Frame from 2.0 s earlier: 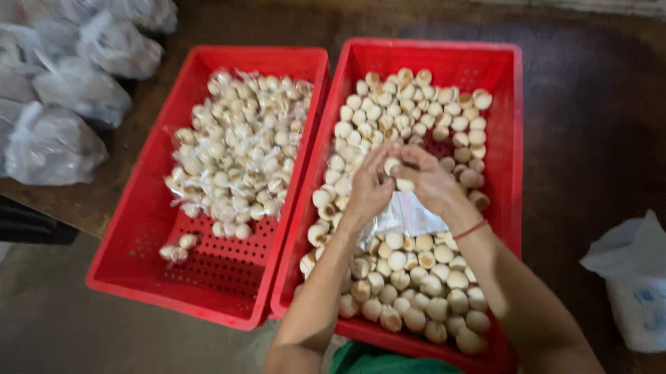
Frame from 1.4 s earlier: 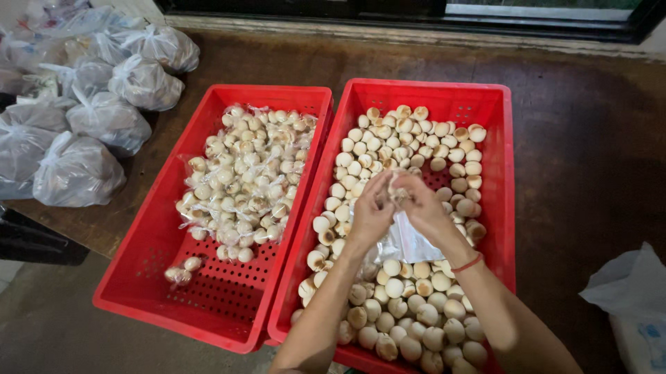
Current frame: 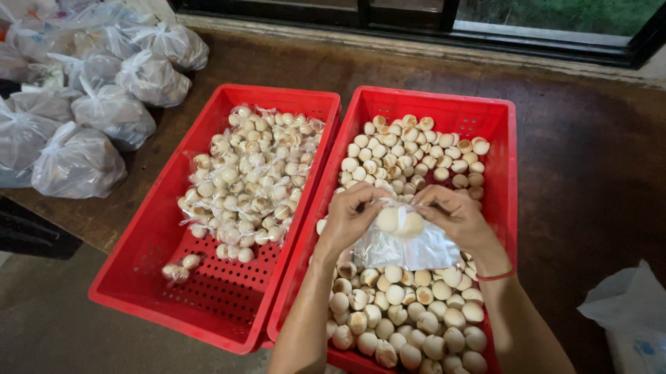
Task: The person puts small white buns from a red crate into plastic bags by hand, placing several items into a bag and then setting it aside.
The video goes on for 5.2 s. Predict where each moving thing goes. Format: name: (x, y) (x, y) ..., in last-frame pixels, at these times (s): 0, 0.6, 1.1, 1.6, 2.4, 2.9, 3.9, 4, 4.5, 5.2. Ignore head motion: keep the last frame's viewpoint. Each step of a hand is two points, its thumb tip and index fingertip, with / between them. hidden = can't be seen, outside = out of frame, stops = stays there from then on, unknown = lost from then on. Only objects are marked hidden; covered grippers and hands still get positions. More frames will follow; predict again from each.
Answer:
small clear plastic bag: (400, 216) (386, 215) (407, 224) (398, 209) (236, 174) hidden hidden hidden hidden hidden
small clear plastic bag: hidden hidden hidden hidden hidden (383, 193) (392, 204) (399, 204) (401, 204) (371, 194)
handful of small white buns: (400, 221) (405, 228) (409, 233) (401, 218) (236, 176) hidden hidden hidden hidden hidden
left hand: (386, 205)/(388, 198) (381, 207)/(374, 207) (407, 215)/(408, 208) (392, 202)/(394, 203) (276, 176)/(267, 171) (392, 199)/(380, 174) (392, 197)/(398, 200) (394, 199)/(397, 197) (392, 196)/(397, 199) (365, 193)/(365, 178)
right hand: (419, 208)/(420, 209) (398, 234)/(389, 229) (410, 202)/(404, 198) (400, 212)/(400, 203) (389, 211)/(390, 202) (396, 207)/(394, 211) (396, 204)/(403, 200) (402, 200)/(406, 199) (413, 194)/(415, 194) (406, 219)/(413, 201)

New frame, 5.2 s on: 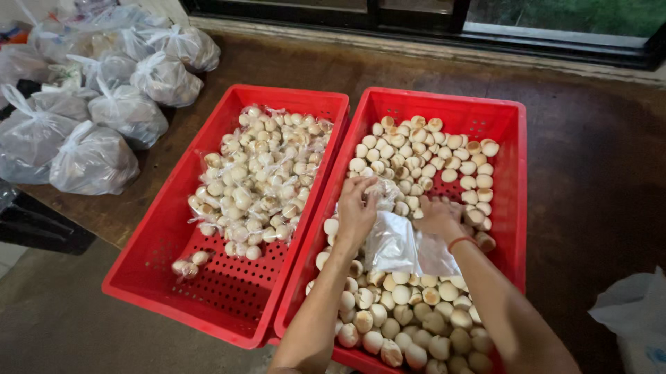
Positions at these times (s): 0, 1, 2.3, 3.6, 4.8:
small clear plastic bag: (381, 193) (392, 203) (393, 225) (410, 219) (394, 200)
handful of small white buns: (420, 211) (411, 198) (391, 250) (411, 232) (392, 204)
left hand: (375, 192)/(375, 177) (398, 209)/(391, 183) (379, 198)/(378, 192) (402, 202)/(406, 194) (374, 186)/(378, 188)
right hand: (415, 220)/(422, 203) (405, 203)/(400, 187) (415, 200)/(414, 195) (414, 193)/(408, 193) (414, 192)/(412, 189)

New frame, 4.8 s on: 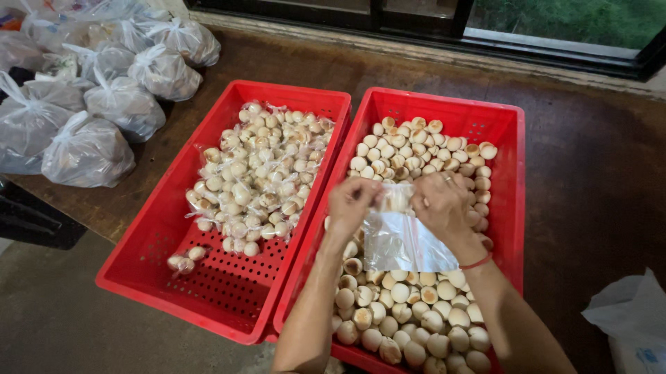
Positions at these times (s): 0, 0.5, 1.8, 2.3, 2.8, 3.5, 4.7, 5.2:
small clear plastic bag: hidden hidden (400, 207) (416, 206) (422, 204) (414, 211) (378, 172) (385, 169)
left hand: (375, 184)/(380, 186) (252, 158)/(243, 152) (392, 212)/(388, 205) (413, 206)/(412, 189) (410, 201)/(406, 185) (402, 200)/(403, 198) (383, 186)/(395, 162) (385, 179)/(378, 150)
right hand: (416, 190)/(414, 187) (374, 331)/(367, 324) unknown

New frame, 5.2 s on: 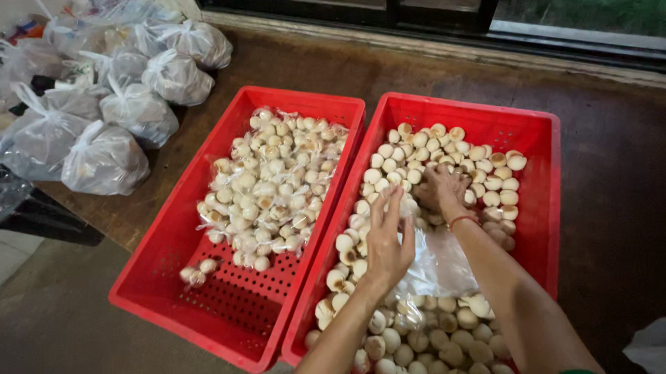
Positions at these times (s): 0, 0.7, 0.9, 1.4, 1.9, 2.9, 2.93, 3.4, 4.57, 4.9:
small clear plastic bag: (407, 208) (424, 237) (427, 248) (424, 237) (427, 254) (426, 267) (426, 266) (427, 266) (446, 267) (422, 238)
handful of small white buns: hidden (457, 241) (449, 253) (422, 228) (424, 263) (427, 280) (425, 278) (426, 278) (447, 277) (388, 271)
left hand: (406, 218)/(399, 187) (432, 250)/(433, 211) (432, 255)/(435, 218) (421, 243)/(434, 213) (409, 229)/(412, 222) (425, 230)/(432, 226) (425, 231)/(433, 226) (419, 245)/(420, 237) (437, 247)/(440, 235) (426, 237)/(424, 233)
right hand: (419, 191)/(427, 176) (467, 203)/(444, 216) (448, 222)/(437, 225) (443, 247)/(434, 225) (451, 236)/(454, 236) (430, 249)/(428, 240) (434, 245)/(432, 236) (452, 235)/(449, 240) (449, 234)/(442, 228) (437, 250)/(429, 240)

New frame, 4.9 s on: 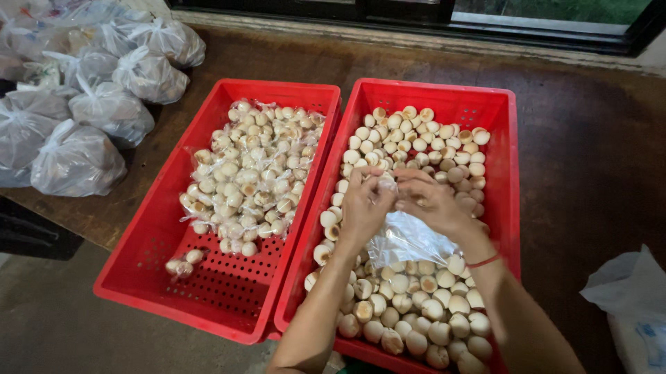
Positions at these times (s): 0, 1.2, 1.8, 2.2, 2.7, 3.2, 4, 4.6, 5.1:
small clear plastic bag: (387, 187) (192, 219) (194, 253) stops
small clear plastic bag: hidden hidden (399, 195) (411, 181) (446, 187) (416, 187) (408, 197) (418, 187) (402, 189)
handful of small white buns: (360, 218) (192, 220) (193, 255) stops
left hand: (392, 189)/(390, 186) (384, 198)/(376, 186) (395, 187)/(398, 184) (385, 187)/(388, 183) (368, 218)/(369, 217) (406, 194)/(401, 175) (412, 208)/(410, 186) (390, 186)/(393, 186) (388, 182)/(393, 186)
right hand: (402, 200)/(395, 192) (438, 169)/(436, 171) (405, 197)/(398, 188) (435, 169)/(432, 172) (470, 158)/(462, 162) (434, 166)/(425, 165) (418, 181)/(414, 180) (447, 171)/(467, 155) (414, 182)/(417, 182)

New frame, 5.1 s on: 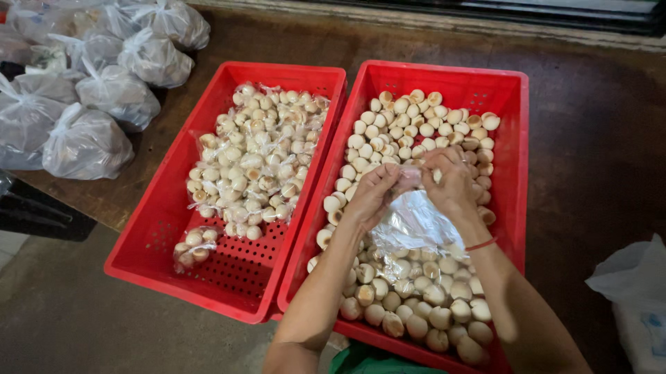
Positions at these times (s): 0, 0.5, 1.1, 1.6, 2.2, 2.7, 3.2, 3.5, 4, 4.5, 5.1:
small clear plastic bag: (409, 177) (359, 169) (356, 166) (356, 164) (383, 167) (391, 175) (391, 175) (389, 174) (390, 182) (384, 180) (396, 164)
handful of small white buns: hidden hidden hidden (420, 177) (438, 148) (417, 173) (406, 172) (404, 170) (399, 175) (382, 198) (397, 151)
left hand: (395, 169)/(400, 173) (357, 167)/(364, 154) (356, 167)/(346, 145) (360, 171)/(346, 146) (383, 177)/(376, 143) (398, 191)/(398, 153) (398, 187)/(399, 153) (398, 183)/(393, 149) (394, 184)/(394, 159) (379, 178)/(378, 148) (381, 174)/(386, 167)
right hand: (422, 170)/(425, 169) (408, 171)/(417, 160) (417, 186)/(421, 170) (413, 189)/(415, 177) (449, 127)/(436, 127) (414, 156)/(403, 160) (408, 166)/(402, 151) (403, 170)/(402, 156) (403, 180)/(393, 163) (398, 184)/(399, 179) (418, 172)/(413, 170)

